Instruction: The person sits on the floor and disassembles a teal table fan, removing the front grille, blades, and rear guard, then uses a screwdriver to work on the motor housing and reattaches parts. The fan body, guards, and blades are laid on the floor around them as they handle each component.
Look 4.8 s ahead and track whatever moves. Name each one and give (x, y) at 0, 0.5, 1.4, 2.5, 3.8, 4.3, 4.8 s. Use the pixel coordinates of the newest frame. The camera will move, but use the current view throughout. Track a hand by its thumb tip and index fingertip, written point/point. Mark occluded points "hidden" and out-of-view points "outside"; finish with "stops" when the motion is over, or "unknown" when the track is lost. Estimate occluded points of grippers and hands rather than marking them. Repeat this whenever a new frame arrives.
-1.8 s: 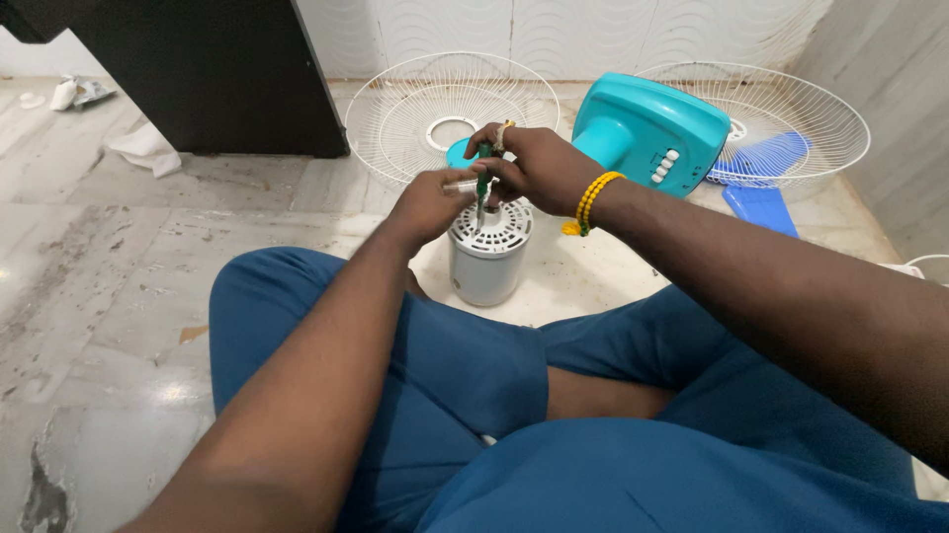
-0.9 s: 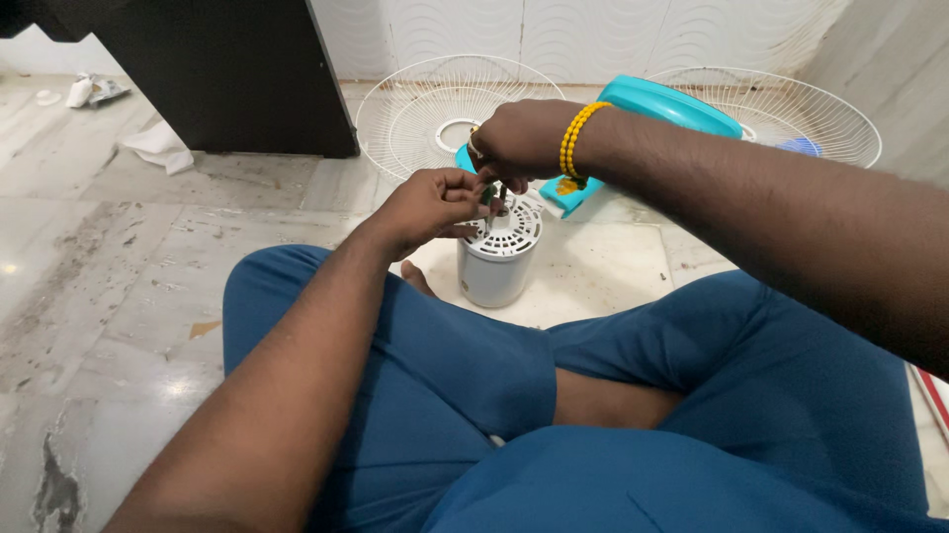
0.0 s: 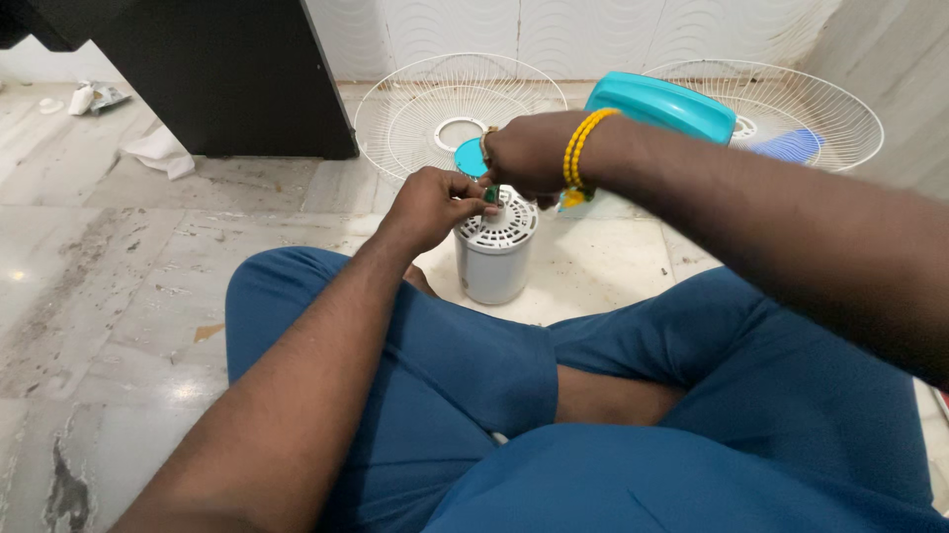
right hand: (499, 179)/(517, 169) (492, 172)/(503, 173) (486, 173)/(508, 182) (482, 174)/(494, 162) (486, 171)/(481, 167) (478, 163)/(483, 152) (488, 167)/(481, 161)

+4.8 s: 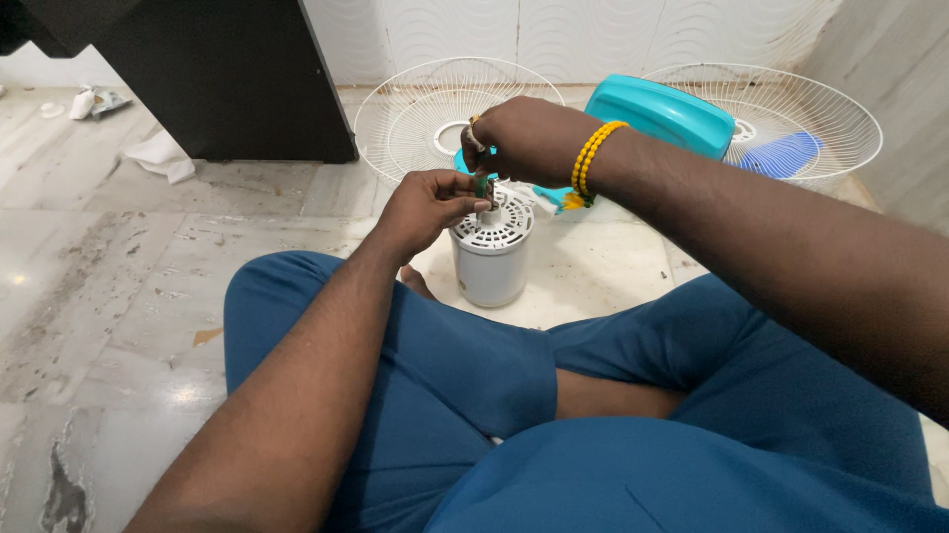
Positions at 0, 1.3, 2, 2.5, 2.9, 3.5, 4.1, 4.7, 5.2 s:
right hand: (485, 171)/(478, 165) (470, 159)/(480, 148) (477, 171)/(467, 151) (483, 165)/(470, 153) (482, 162)/(485, 146) (485, 162)/(484, 151) (475, 166)/(474, 140) (481, 167)/(476, 154) (488, 170)/(479, 161)

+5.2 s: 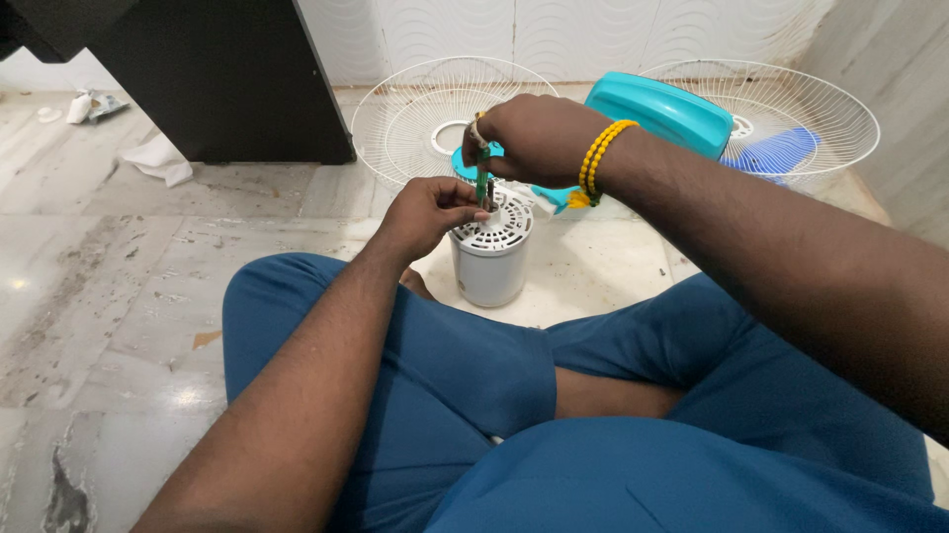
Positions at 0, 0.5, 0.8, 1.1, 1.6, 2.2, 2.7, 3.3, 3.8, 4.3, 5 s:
green-handled screwdriver: (482, 190) (484, 186) (485, 187) (489, 184) (532, 153) (608, 255) (609, 267) stops
small metal screw: hidden hidden hidden hidden hidden hidden hidden hidden hidden (465, 191) (483, 144)
left hand: (482, 219)/(480, 207) (482, 220)/(481, 210) (485, 222)/(481, 212) (483, 222)/(479, 209) (478, 226)/(467, 221) (477, 234)/(468, 226) (481, 225)/(462, 230) (477, 229)/(463, 229) (476, 216)/(460, 216) (465, 193)/(459, 193) (474, 143)/(472, 138)
right hand: (483, 168)/(475, 159) (486, 164)/(475, 154) (482, 166)/(486, 150) (499, 175)/(486, 167) (561, 139)/(567, 145) (611, 260)/(604, 263) (608, 275)/(601, 274) (607, 278)/(603, 280) (604, 282)/(601, 283) (602, 274)/(598, 271) (492, 151)/(483, 143)

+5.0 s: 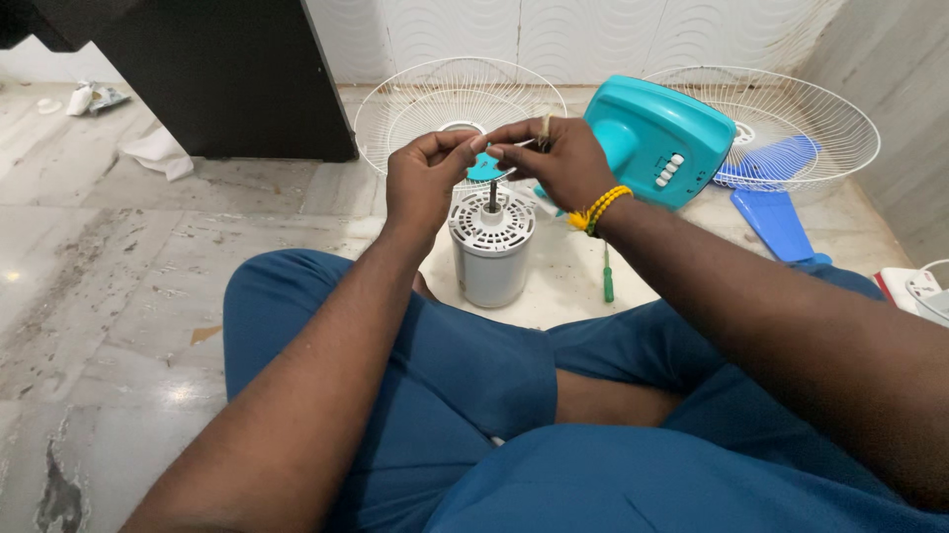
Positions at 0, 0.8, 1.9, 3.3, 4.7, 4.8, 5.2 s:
green-handled screwdriver: (607, 275) (607, 275) (607, 275) (607, 275) (610, 277) (610, 276) (613, 243)
small metal screw: (488, 145) (578, 125) (670, 255) hidden hidden hidden hidden
left hand: (479, 143)/(477, 139) (568, 126)/(575, 123) (641, 216)/(633, 219) (623, 250)/(619, 253) (512, 110)/(526, 100) (471, 127)/(483, 119) (503, 224)/(498, 205)
right hand: (497, 152)/(488, 144) (593, 121)/(585, 117) (664, 254)/(658, 256) (660, 289)/(656, 271) (599, 294)/(601, 279) (603, 294)/(605, 281) (611, 232)/(600, 252)

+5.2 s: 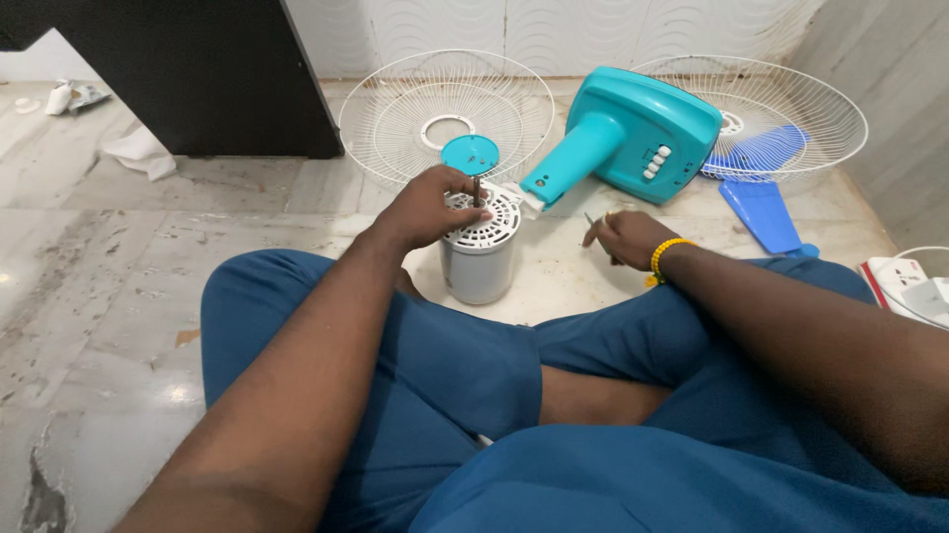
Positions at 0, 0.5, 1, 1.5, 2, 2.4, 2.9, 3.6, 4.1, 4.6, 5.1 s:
green-handled screwdriver: (601, 237) (593, 198) (605, 160) (537, 153) (534, 167) (529, 169) (518, 173) (514, 174) (512, 179) (515, 183) (519, 183)
left hand: (489, 219)/(483, 200) (487, 231)/(476, 201) (494, 236)/(487, 208) (490, 228)/(486, 204) (495, 239)/(486, 214) stops
right hand: (600, 225)/(590, 246) (599, 214)/(587, 200) (597, 165)/(603, 149) (542, 159)/(546, 123) (538, 167)/(537, 130) (533, 171)/(530, 133) (515, 165)/(516, 141) (504, 153)/(523, 156) (496, 161)/(534, 175) (513, 165)/(517, 167) (518, 169)/(535, 174)

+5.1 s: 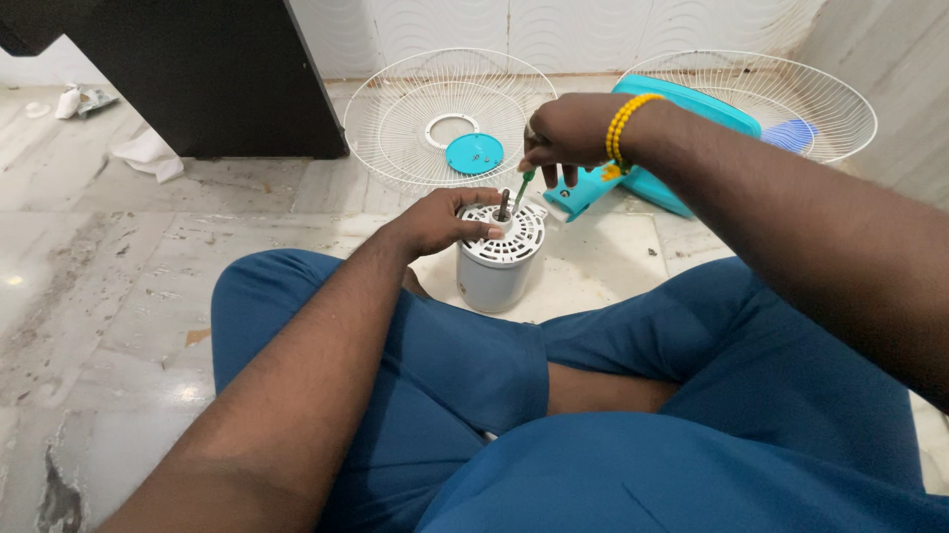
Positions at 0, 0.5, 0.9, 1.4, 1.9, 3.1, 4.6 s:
left hand: (498, 240)/(500, 202) (497, 238)/(502, 203) (499, 238)/(505, 201) (498, 237)/(501, 201) (500, 242)/(504, 206) (497, 244)/(502, 202) (515, 179)/(514, 168)
right hand: (524, 166)/(540, 171) (519, 179)/(544, 185) (519, 179)/(537, 182) (517, 181)/(537, 185) (528, 182)/(531, 182) (526, 190)/(529, 190) (507, 154)/(519, 153)

